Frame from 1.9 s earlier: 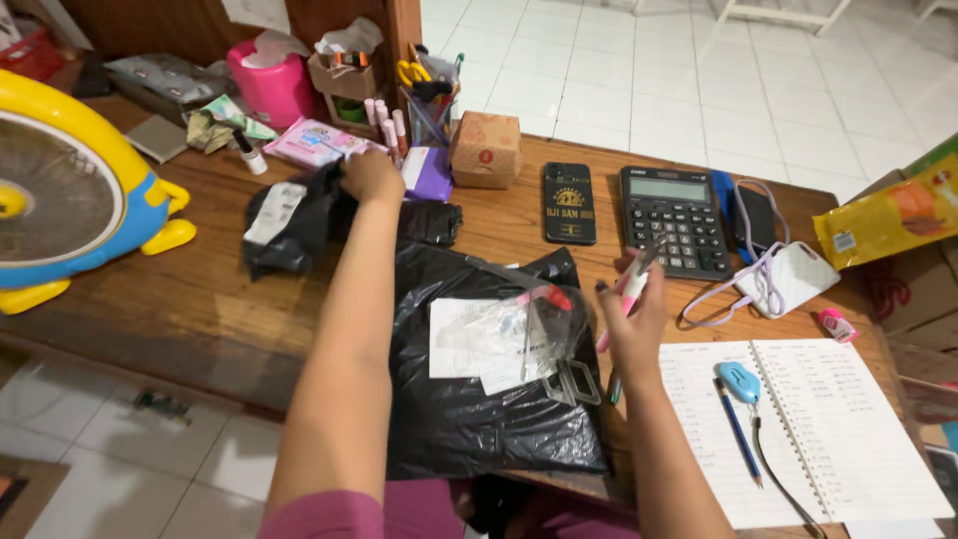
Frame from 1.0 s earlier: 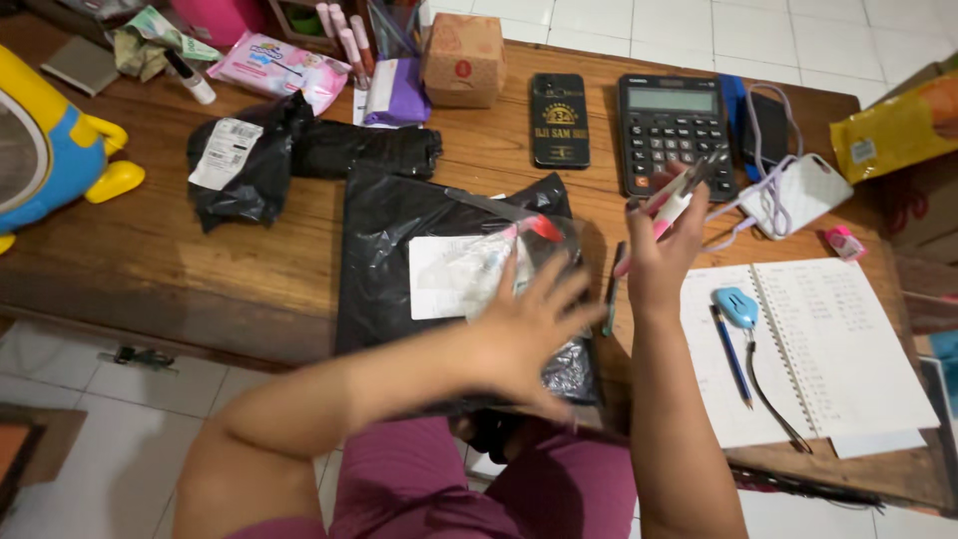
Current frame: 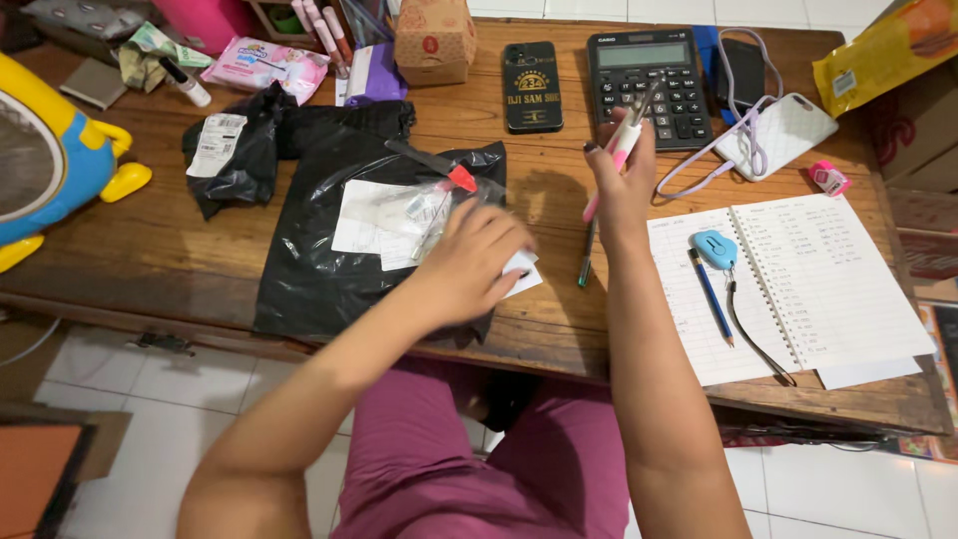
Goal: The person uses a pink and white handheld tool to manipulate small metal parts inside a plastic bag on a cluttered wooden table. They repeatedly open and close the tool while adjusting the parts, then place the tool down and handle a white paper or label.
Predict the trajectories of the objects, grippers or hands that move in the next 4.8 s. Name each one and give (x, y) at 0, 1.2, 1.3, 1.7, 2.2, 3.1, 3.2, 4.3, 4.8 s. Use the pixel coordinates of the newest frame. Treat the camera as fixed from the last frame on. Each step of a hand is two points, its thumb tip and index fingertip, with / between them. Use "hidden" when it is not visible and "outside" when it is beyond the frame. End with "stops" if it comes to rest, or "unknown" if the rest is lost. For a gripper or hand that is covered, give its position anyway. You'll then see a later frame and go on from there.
pink and white clipper tool: (624, 141) (582, 291) (573, 289) (559, 280) (561, 279) (551, 279) (551, 278) (598, 283) (594, 281)
large black mailer with white label: (377, 243) (394, 251) stops
clear plastic bag with metal parts: (427, 214) (402, 211) stops
left hand: (516, 281)/(526, 252) (517, 239)/(532, 227) (514, 240)/(530, 218) (512, 239)/(524, 214) (517, 241)/(520, 233) (522, 242)/(523, 236) (523, 241)/(525, 233) (523, 268)/(539, 237) (524, 254)/(532, 244)
right hand: (591, 151)/(614, 114) (578, 321)/(610, 277) (567, 318)/(604, 277) (552, 305)/(594, 274) (550, 306)/(593, 276) (543, 302)/(586, 277) (546, 301)/(583, 281) (589, 305)/(630, 258) (583, 306)/(618, 251)

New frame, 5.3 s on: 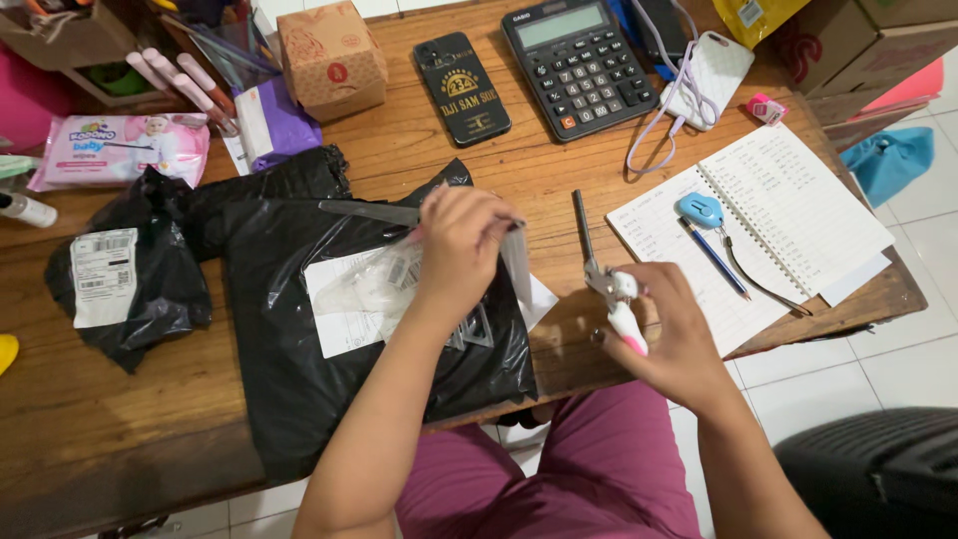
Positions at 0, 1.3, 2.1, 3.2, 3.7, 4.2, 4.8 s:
pink and white clipper tool: (621, 307) (526, 208) (547, 201) (545, 205) stops
small white paper sheet: (515, 262) (438, 193) (451, 186) (456, 201) (453, 205) (453, 197) (457, 205)
left hand: (508, 220)/(513, 222) (409, 167)/(400, 169) (402, 177)/(401, 166) (409, 192)/(414, 182) (411, 191)/(412, 185) (408, 191)/(404, 173) (415, 190)/(414, 186)
right hand: (607, 338)/(619, 277) (515, 253)/(492, 179) (535, 229)/(541, 143) (540, 225)/(546, 153) (539, 229)/(544, 160) (538, 231)/(543, 155) (541, 236)/(542, 165)

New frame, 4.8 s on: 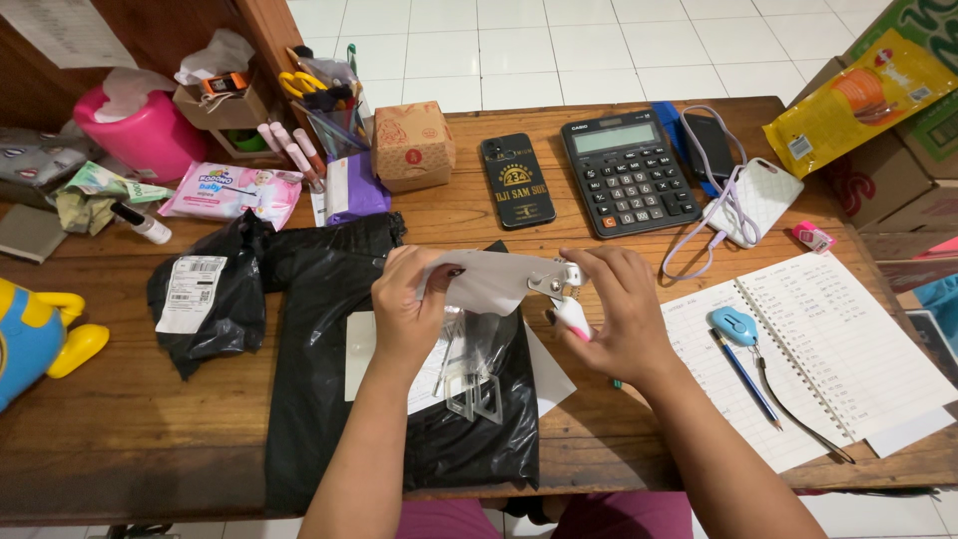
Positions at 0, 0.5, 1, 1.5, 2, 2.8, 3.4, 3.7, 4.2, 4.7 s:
pink and white clipper tool: (567, 296) (572, 293) (560, 305) (561, 306) (566, 302) (593, 305) (557, 282) (550, 287) (540, 272) (524, 304)
small white paper sheet: (488, 280) (472, 262) (482, 268) (493, 273) (485, 271) (422, 269) (421, 289) (386, 308) stops
left hand: (454, 262)/(453, 259) (436, 252)/(431, 240) (442, 257)/(435, 246) (449, 262)/(442, 258) (445, 260)/(438, 249) (395, 254)/(371, 214) (445, 264)/(399, 213) (458, 272)/(429, 228) (487, 280)/(480, 236) (518, 312)/(526, 269)
right hand: (564, 319)/(570, 255) (561, 309)/(583, 248) (555, 332)/(558, 264) (559, 333)/(558, 271) (561, 325)/(574, 268) (567, 340)/(557, 264) (547, 298)/(580, 262) (571, 278)/(575, 254) (580, 267)/(566, 240) (556, 299)/(548, 273)

